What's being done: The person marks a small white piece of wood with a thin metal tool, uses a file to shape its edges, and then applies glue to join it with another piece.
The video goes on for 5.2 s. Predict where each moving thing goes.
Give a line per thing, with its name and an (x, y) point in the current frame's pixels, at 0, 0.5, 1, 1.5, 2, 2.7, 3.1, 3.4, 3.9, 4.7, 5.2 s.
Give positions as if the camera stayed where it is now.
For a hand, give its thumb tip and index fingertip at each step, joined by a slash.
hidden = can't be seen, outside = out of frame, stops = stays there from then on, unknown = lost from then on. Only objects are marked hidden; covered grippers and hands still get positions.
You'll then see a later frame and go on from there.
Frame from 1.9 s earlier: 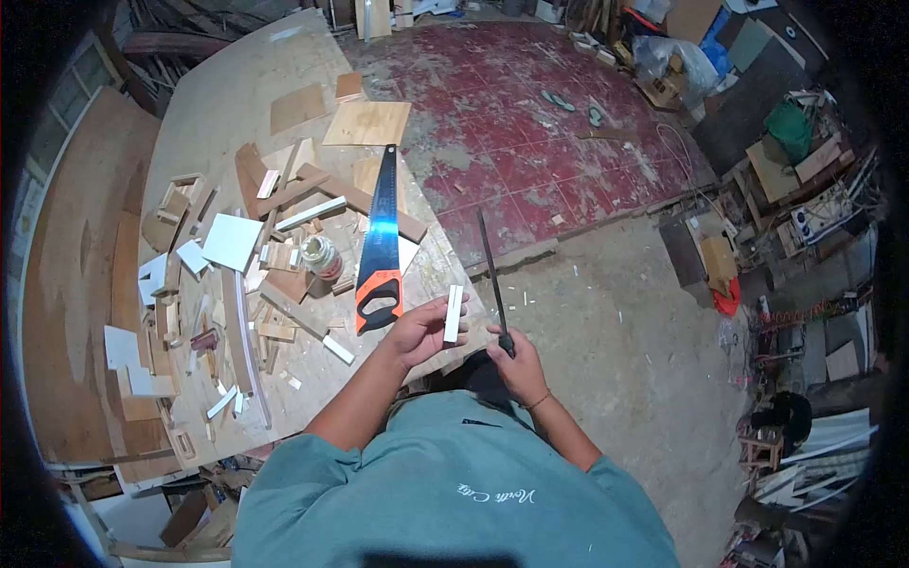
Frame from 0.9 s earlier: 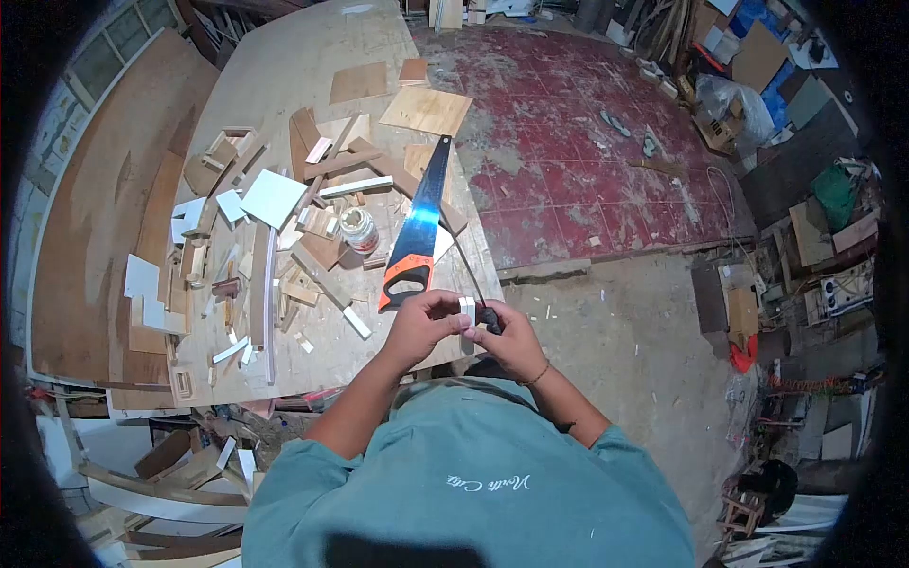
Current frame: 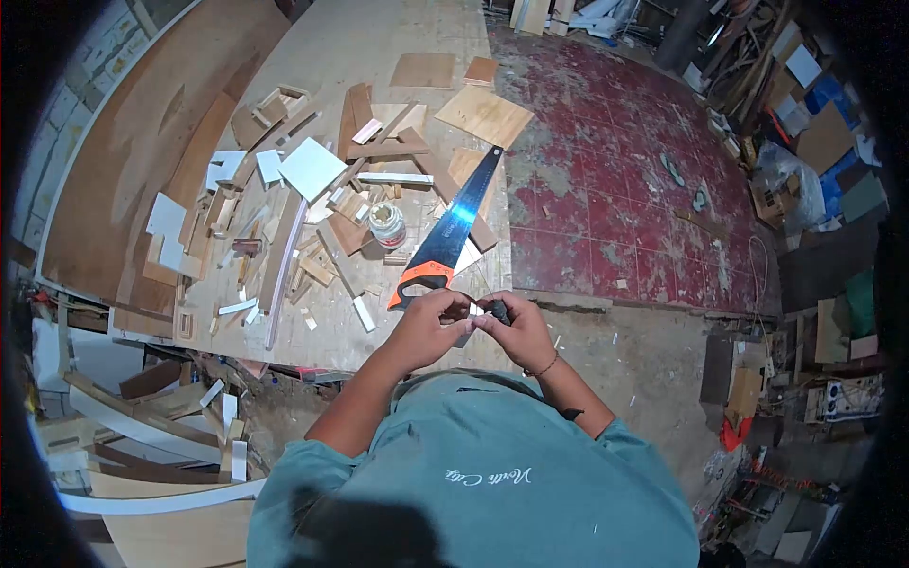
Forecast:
small white slotted wood piece: (472, 315) (485, 304) (466, 304) (407, 304) (412, 310) (472, 310) (468, 303) (471, 306) (472, 305) (472, 303) (487, 299)
long metal file with black handle: (463, 256) (467, 232) (449, 230) (420, 248) (455, 278) (485, 316) (476, 311) (472, 311) (473, 311) (467, 318) (484, 317)
left hand: (471, 327)/(468, 306) (486, 318)/(482, 304) (471, 317)/(461, 304) (405, 316)/(402, 302) (415, 302)/(417, 294) (476, 311)/(478, 298) (474, 302)/(472, 292) (473, 293)/(472, 296) (473, 294)/(470, 301) (476, 296)/(468, 298) (494, 291)/(481, 292)
right hand: (476, 322)/(480, 308) (487, 310)/(493, 297) (471, 306)/(476, 292) (411, 308)/(416, 296) (413, 337)/(432, 321) (482, 345)/(486, 341) (463, 351)/(466, 347) (461, 353)/(464, 349) (458, 352)/(463, 350) (466, 355)/(473, 353) (475, 354)/(490, 334)

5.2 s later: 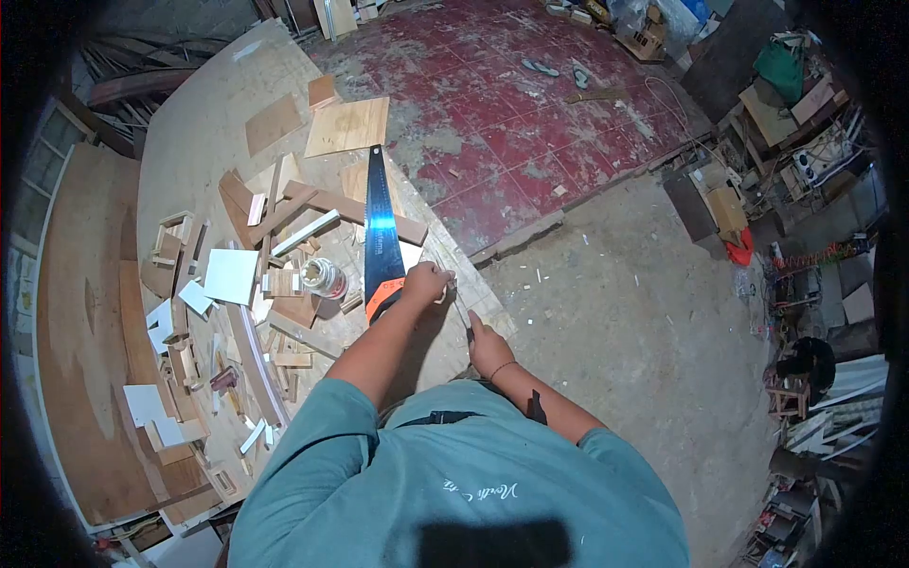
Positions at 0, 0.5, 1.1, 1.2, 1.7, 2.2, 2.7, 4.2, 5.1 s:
long metal file with black handle: (459, 300) (461, 295) (456, 286) (455, 284) (449, 273) (459, 313) (453, 295) (448, 275) (480, 334)
right hand: (474, 337)/(475, 310) (472, 340)/(471, 312) (468, 331)/(463, 305) (466, 324)/(461, 301) (460, 320)/(457, 293) (480, 354)/(476, 323) (468, 344)/(466, 312) (461, 321)/(456, 293) (510, 400)/(505, 371)

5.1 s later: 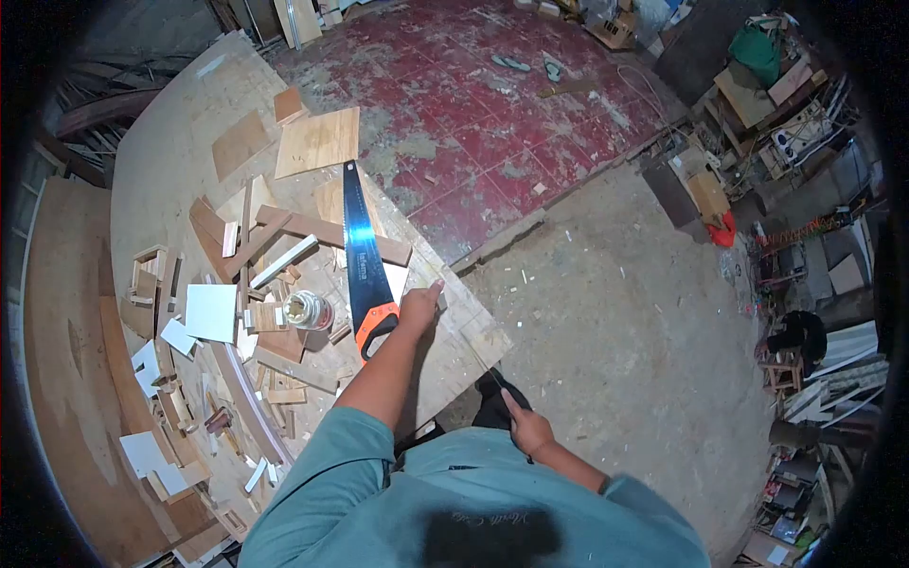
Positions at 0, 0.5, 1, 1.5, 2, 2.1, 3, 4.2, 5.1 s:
small white slotted wood piece: hidden (441, 308) (387, 379) (322, 421) (290, 437) (292, 431) (257, 405) (322, 408) (306, 388)
long metal file with black handle: (477, 355) (511, 338) (371, 323) (286, 391) (247, 398) (249, 389) (288, 416) (312, 339) (367, 318)
left hand: (442, 282)/(435, 307) (441, 292)/(447, 298) (370, 362)/(385, 370) (322, 441)/(316, 428) (298, 453)/(284, 441) (299, 447)/(284, 436) (265, 418)/(252, 415) (335, 403)/(317, 386) (340, 378)/(339, 363)
right hand: (514, 419)/(507, 390) (518, 392)/(527, 364) (400, 395)/(404, 360) (324, 441)/(308, 408) (290, 453)/(274, 423) (292, 447)/(277, 417) (339, 451)/(328, 438) (353, 392)/(344, 389) (406, 382)/(395, 371)

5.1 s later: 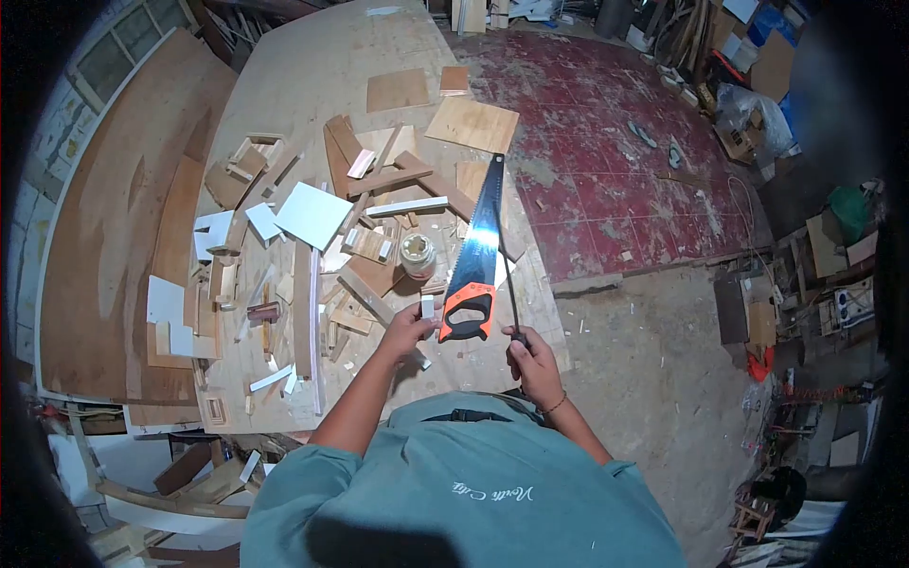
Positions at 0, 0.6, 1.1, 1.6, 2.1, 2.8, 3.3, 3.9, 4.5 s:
small white slotted wood piece: (428, 308) (393, 320) (401, 322) (399, 301) (396, 303) (399, 311) (408, 304) (518, 283) (568, 306)
long metal file with black handle: (507, 277) (421, 293) (419, 299) (422, 299) (425, 302) (430, 334) (433, 330) (512, 332) (542, 344)
left hand: (437, 322)/(438, 310) (389, 297)/(411, 297) (401, 306)/(418, 296) (413, 309)/(413, 291) (408, 304)/(414, 290) (389, 286)/(402, 296) (395, 279)/(404, 291) (494, 277)/(491, 285) (546, 302)/(542, 294)
right hand: (514, 342)/(506, 331) (466, 357)/(452, 345) (468, 362)/(451, 346) (470, 367)/(453, 353) (476, 369)/(459, 354) (469, 378)/(457, 358) (468, 373)/(459, 356) (521, 370)/(515, 360) (547, 375)/(548, 363)

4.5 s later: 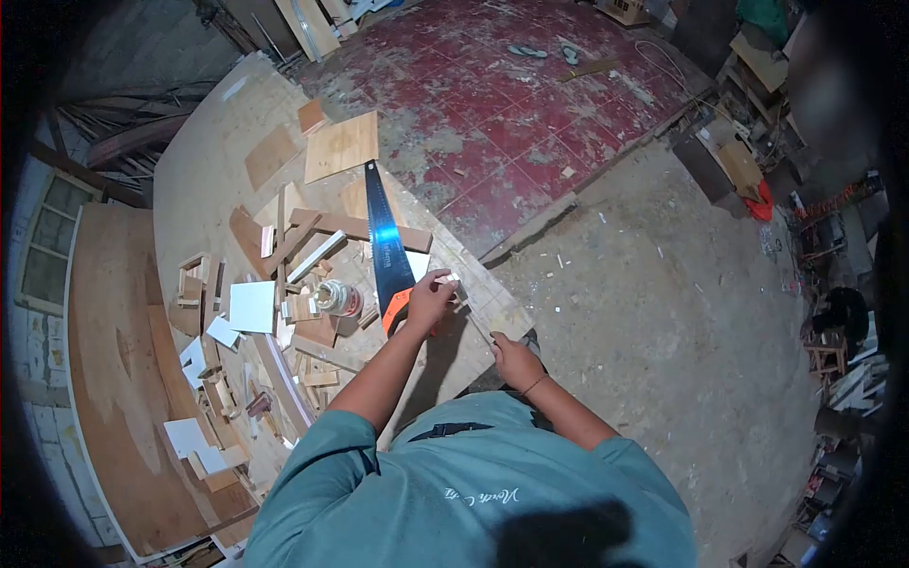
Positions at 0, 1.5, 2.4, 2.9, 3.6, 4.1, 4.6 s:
long metal file with black handle: (476, 321) (470, 300) (475, 312) (498, 340) (477, 304) stops
left hand: (455, 282)/(452, 274) (467, 284)/(463, 286) (468, 284)/(462, 290) stops
right hand: (495, 349)/(494, 336) (485, 334)/(480, 312) (490, 345)/(487, 322) (527, 399)/(524, 374) (496, 354)/(496, 326) stops

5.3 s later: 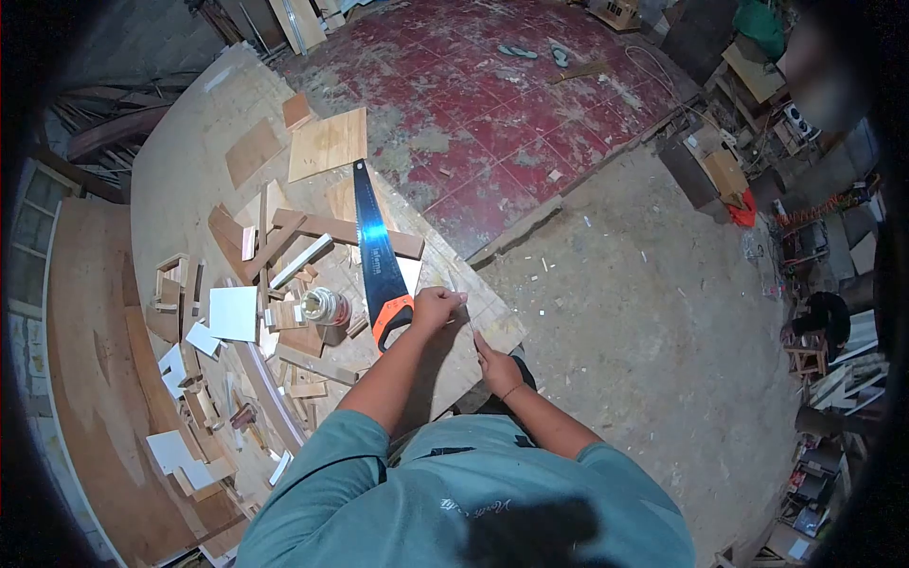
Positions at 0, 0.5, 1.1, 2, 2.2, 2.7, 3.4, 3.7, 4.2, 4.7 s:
small white slotted wood piece: (462, 301) (460, 298) (460, 297) (461, 300) (460, 297) (457, 304) (419, 349) (399, 360) (382, 362) (370, 367)
long metal file with black handle: (467, 315) (465, 313) (463, 305) (458, 294) (480, 343) (520, 310) (401, 304) (376, 313) (353, 316) (335, 318)
left hand: (465, 296)/(456, 306) (464, 293)/(454, 304) (463, 292)/(454, 302) (463, 292)/(453, 302) (461, 291)/(453, 299) (458, 294)/(460, 298) (433, 384)/(409, 335) (410, 398)/(390, 350) (399, 399)/(365, 337) (386, 403)/(360, 341)
right hand: (480, 359)/(476, 332) (476, 352)/(475, 330) (480, 345)/(477, 321) (469, 336)/(468, 313) (497, 389)/(494, 366) (523, 355)/(526, 346) (420, 369)/(426, 362) (402, 382)/(410, 372) (389, 384)/(391, 363) (380, 387)/(382, 369)

